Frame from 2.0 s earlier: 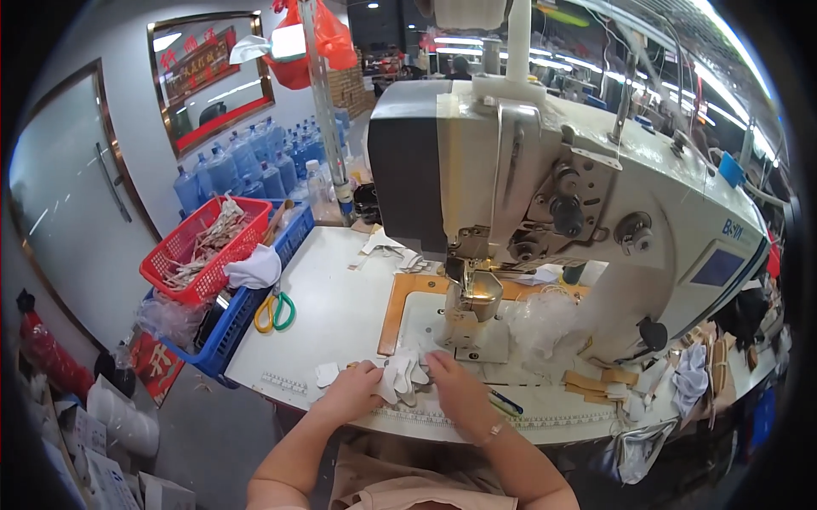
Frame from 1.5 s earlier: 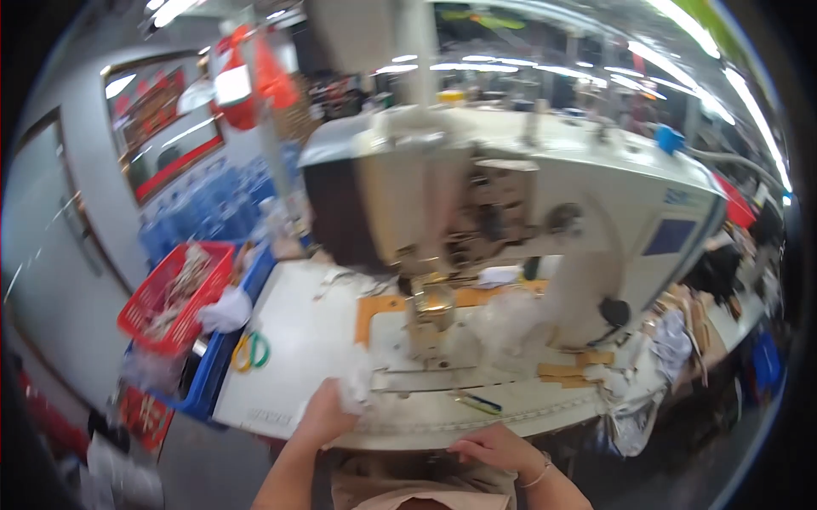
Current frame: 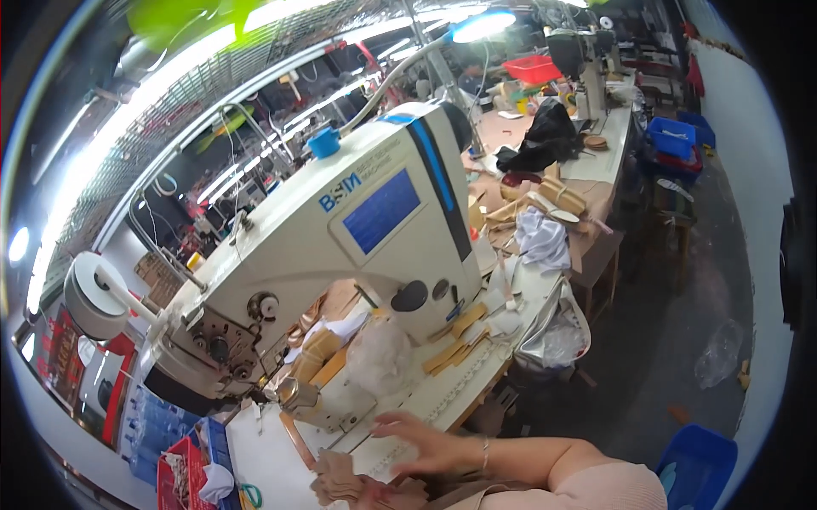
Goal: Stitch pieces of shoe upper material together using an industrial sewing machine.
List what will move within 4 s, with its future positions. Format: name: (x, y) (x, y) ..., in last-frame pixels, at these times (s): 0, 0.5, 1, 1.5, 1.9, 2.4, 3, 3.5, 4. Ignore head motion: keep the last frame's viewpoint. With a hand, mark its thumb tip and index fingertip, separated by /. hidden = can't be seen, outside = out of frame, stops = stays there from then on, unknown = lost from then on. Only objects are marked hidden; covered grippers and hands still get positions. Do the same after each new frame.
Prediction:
first bundle of white and beige shoe pieces: (351, 484) (361, 491) (350, 492) (331, 469) (338, 492) (349, 495) outside (224, 458) (230, 462)
rubber band: hidden hidden (421, 334) (353, 473) (369, 436) outside outside hidden hidden
left hand: (346, 481)/(346, 485) (387, 490)/(390, 494) (380, 491)/(382, 491) (363, 467)/(369, 466) (352, 506)/(338, 490) (367, 501)/(366, 486) outside/(325, 499) (230, 450)/(224, 447) (290, 377)/(288, 364)
right hand: (394, 469)/(375, 433) (428, 384)/(427, 382) (418, 330)/(424, 328) (340, 457)/(337, 454) (366, 436)/(346, 416) outside (376, 468)/(364, 462) (429, 428)/(420, 419) (462, 383)/(460, 375)

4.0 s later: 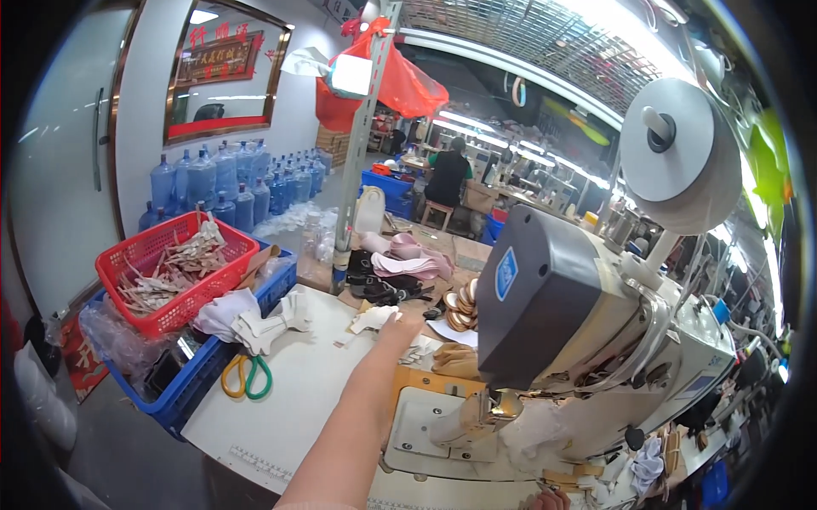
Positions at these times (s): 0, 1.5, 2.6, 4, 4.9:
second stack of white shoe pieces: (387, 324) (214, 333) (170, 408) outside (412, 472)
left hand: (411, 335)/(422, 325) (218, 323)/(227, 311) (158, 386)/(173, 380) (408, 507)/(411, 487) (380, 477)/(383, 469)
right hand: (540, 500)/(543, 494) (296, 395)/(298, 379) outside outside (565, 492)/(569, 484)

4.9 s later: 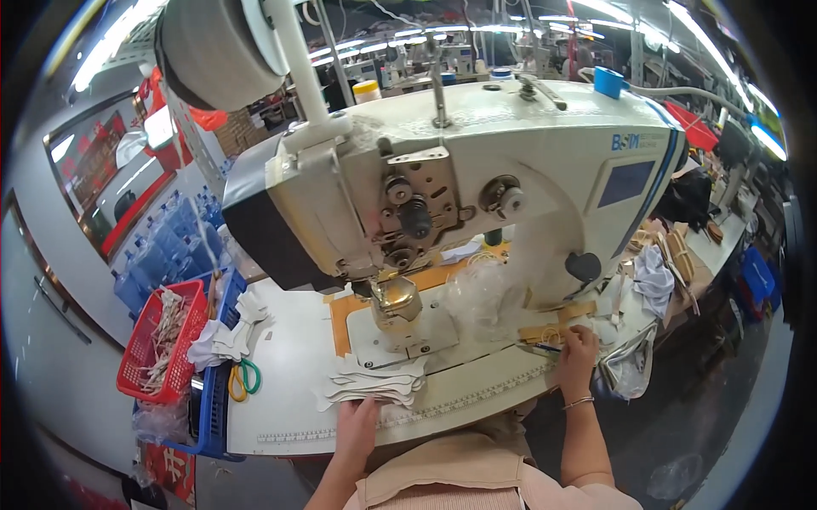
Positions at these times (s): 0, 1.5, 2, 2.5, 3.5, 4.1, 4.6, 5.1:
small thread snips: (544, 346) (452, 301) (463, 328) (459, 338) (421, 323) (426, 321) (451, 313) (426, 316)
single white shoe strap piece with flared ends: hidden hidden (390, 347) (378, 341) (393, 316) (398, 312) stops
left hand: (369, 399)/(371, 391) (436, 380)/(427, 363) (393, 333)/(391, 334) (387, 304)/(391, 302) (394, 334)/(395, 317) (389, 325)/(390, 308) (382, 332)/(379, 318) (379, 316)/(388, 305)
right hand: (567, 344)/(565, 334) (449, 290)/(441, 269) (457, 317)/(454, 309) (450, 326)/(447, 320) (426, 317)/(401, 300) (436, 315)/(403, 298) (443, 309)/(427, 295) (424, 312)/(404, 298)

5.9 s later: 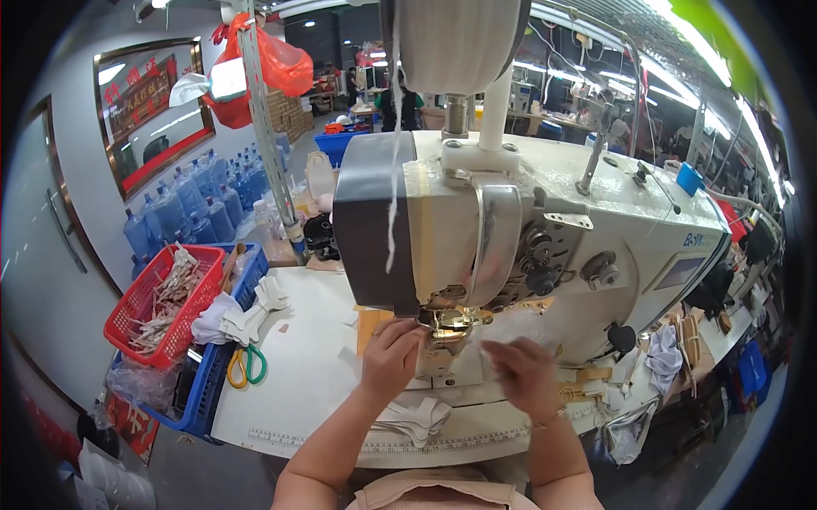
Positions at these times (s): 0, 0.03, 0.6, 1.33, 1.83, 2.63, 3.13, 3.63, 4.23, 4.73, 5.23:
small thread snips: hidden hidden hidden hidden (479, 351) hidden hidden (472, 393) (477, 390) (481, 387) (485, 385)
single white shoe strap piece with flared ends: (423, 339) (407, 353) (401, 375) (424, 375) (448, 373) (441, 373) (436, 361) (441, 364) (440, 358) stops
left hand: (417, 336)/(421, 331) (417, 339)/(419, 334) (420, 327)/(425, 322) (420, 329)/(418, 319) (424, 337)/(418, 333) (434, 369)/(446, 357) (408, 376)/(404, 360) (427, 402)/(434, 389) (433, 389)/(440, 384) (430, 395)/(444, 385) (432, 395)/(447, 385)
right hand: (508, 357)/(499, 339) (527, 357)/(522, 342) (739, 241)/(734, 240) (666, 330)/(665, 322) (450, 366)/(449, 369) (455, 349)/(449, 335) (485, 376)/(483, 374) (478, 395)/(474, 390) (462, 401)/(456, 388) (454, 391)/(452, 393) (467, 385)/(456, 393)

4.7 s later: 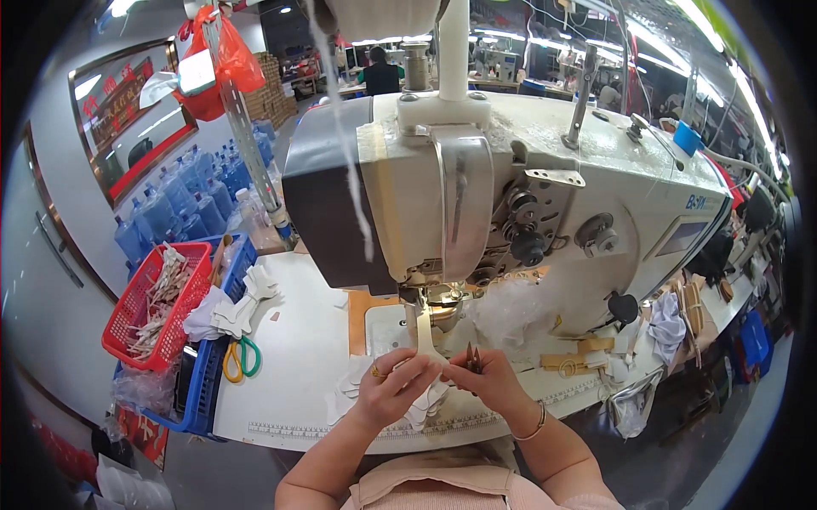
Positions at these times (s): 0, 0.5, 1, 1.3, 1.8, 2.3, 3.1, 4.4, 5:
small thread snips: (474, 363) (478, 361) (475, 359) (475, 358) (478, 355) (466, 333) (473, 360) (510, 312) (455, 355)
single white shoe strap piece with flared ends: (425, 337) (426, 336) (425, 337) (425, 336) (426, 336) (430, 316) (406, 302) (416, 319) (401, 331)
left hand: (421, 376)/(434, 365) (423, 376)/(437, 364) (422, 377)/(437, 364) (422, 375)/(436, 363) (426, 374)/(438, 360) (413, 332)/(427, 323) (401, 302)/(406, 296) (411, 303)/(417, 312) (417, 304)/(425, 309)
right hand: (446, 370)/(444, 371) (458, 363)/(448, 372) (451, 365)/(445, 370) (451, 365)/(445, 371) (452, 358)/(450, 365) (441, 323)/(439, 331) (451, 353)/(447, 358) (498, 293)/(482, 288) (458, 340)/(442, 319)

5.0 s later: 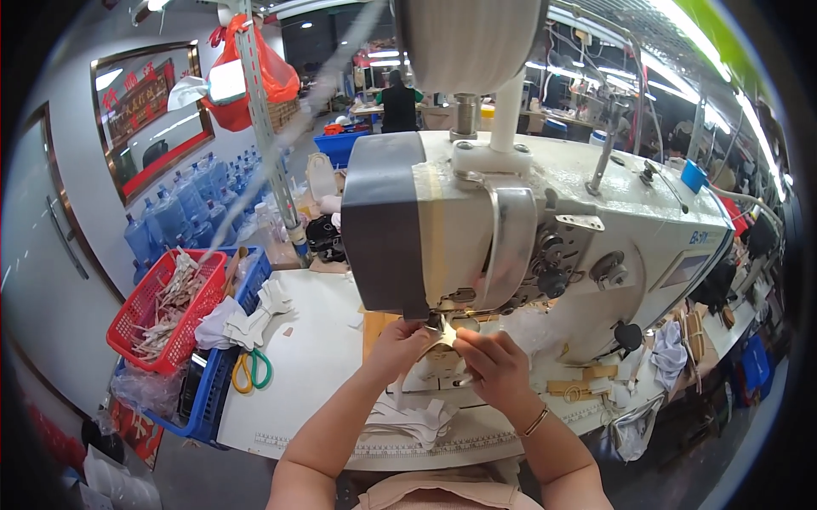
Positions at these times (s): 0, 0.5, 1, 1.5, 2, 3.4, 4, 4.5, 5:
small thread snips: (470, 377) (471, 374) (472, 370) (474, 366) hidden (506, 347) (496, 358) (473, 357) hidden
single white shoe strap piece with flared ends: (421, 353) (415, 367) (452, 374) (443, 335) (440, 332) (406, 323) (397, 328) (390, 354) (422, 330)
left hand: (434, 329)/(441, 333) (415, 316)/(421, 323) (422, 312)/(426, 318) (424, 327)/(428, 330) (432, 330)/(431, 332) (412, 316)/(408, 323) (419, 341)/(420, 341) (433, 350)/(432, 343) (421, 321)/(425, 320)
right hand: (472, 363)/(460, 344) (468, 341)/(460, 329) (476, 341)/(462, 325) (480, 357)/(464, 341) (478, 344)/(461, 325) (499, 329)/(503, 312) (489, 345)/(493, 327) (467, 361)/(456, 336) (467, 357)/(453, 332)

